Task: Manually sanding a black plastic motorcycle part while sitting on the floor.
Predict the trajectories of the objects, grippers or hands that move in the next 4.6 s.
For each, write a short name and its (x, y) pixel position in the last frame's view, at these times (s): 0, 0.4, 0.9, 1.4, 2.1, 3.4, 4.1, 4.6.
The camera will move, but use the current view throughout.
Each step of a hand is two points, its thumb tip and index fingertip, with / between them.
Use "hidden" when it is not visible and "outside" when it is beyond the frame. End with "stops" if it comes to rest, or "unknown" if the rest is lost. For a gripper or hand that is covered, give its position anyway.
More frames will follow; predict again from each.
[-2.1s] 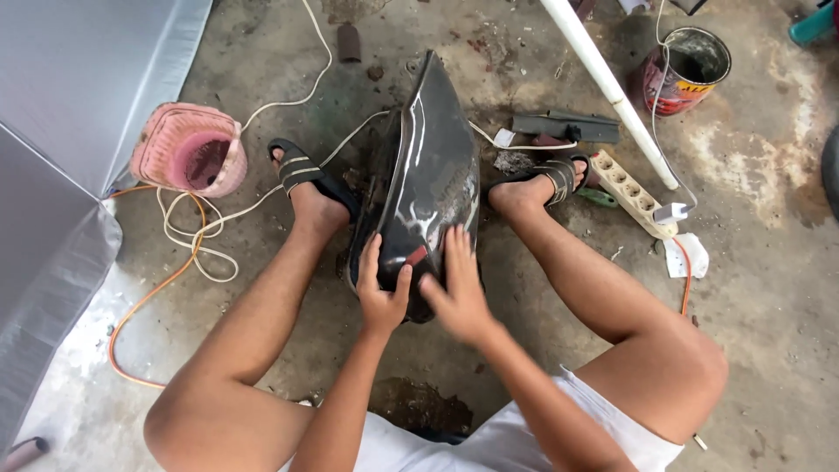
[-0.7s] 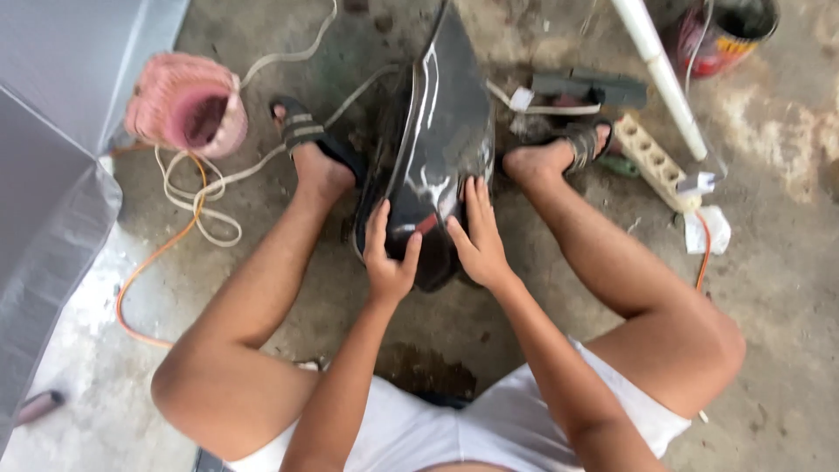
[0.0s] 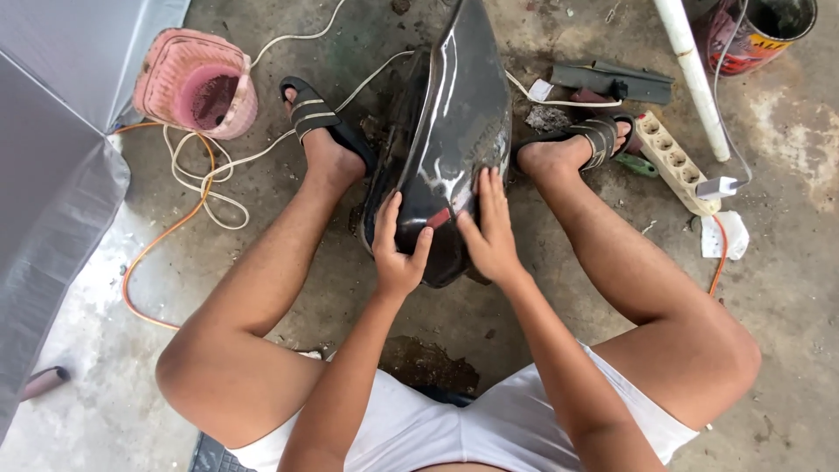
right hand: (452, 225)/(478, 174) (466, 221)/(483, 177) (438, 255)/(465, 199) (443, 230)/(472, 177) (442, 239)/(474, 185) (430, 257)/(466, 199) (439, 252)/(466, 201) (451, 237)/(471, 188)

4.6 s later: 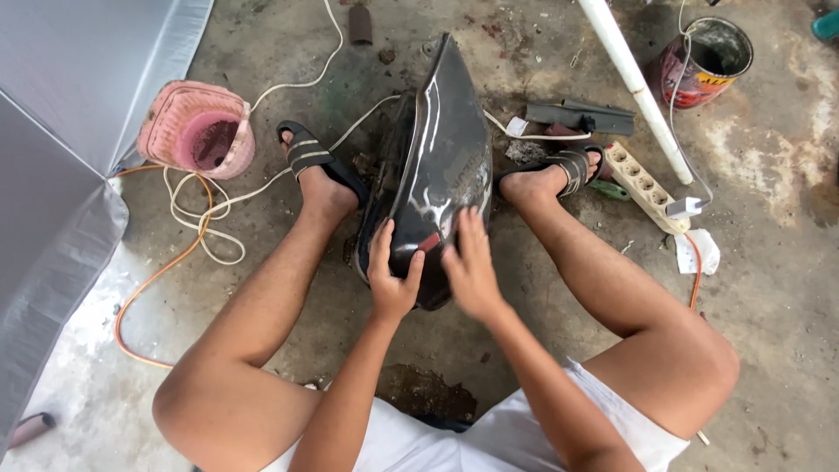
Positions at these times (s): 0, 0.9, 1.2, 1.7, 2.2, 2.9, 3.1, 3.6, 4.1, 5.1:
right hand: (441, 259)/(458, 213) (431, 272)/(450, 223) (442, 260)/(461, 217) (431, 276)/(455, 226) (444, 262)/(466, 218) (443, 257)/(466, 213) (430, 282)/(458, 231) (440, 258)/(457, 210) (449, 236)/(465, 195) (425, 278)/(445, 222)

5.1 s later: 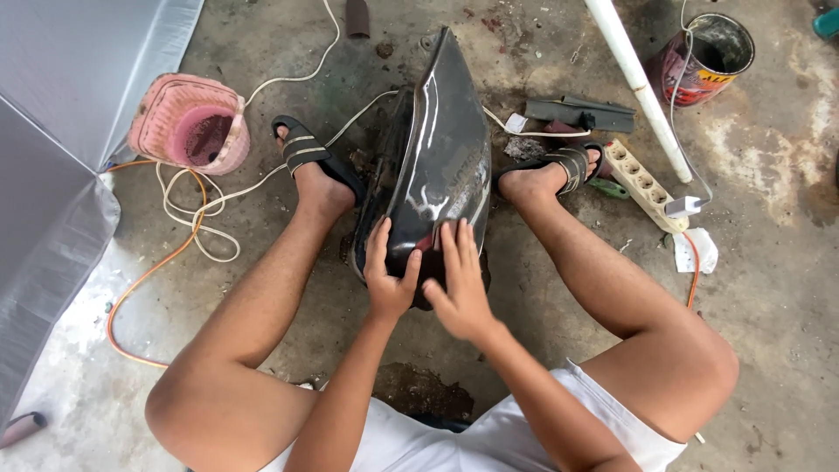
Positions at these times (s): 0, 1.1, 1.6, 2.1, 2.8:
black plastic motorcycle part: (434, 168) (430, 165) (424, 167) (422, 173) (410, 175)
right hand: (424, 278)/(444, 220) (426, 283)/(448, 226) (427, 270)/(443, 217) (423, 250)/(445, 205) (422, 246)/(435, 194)

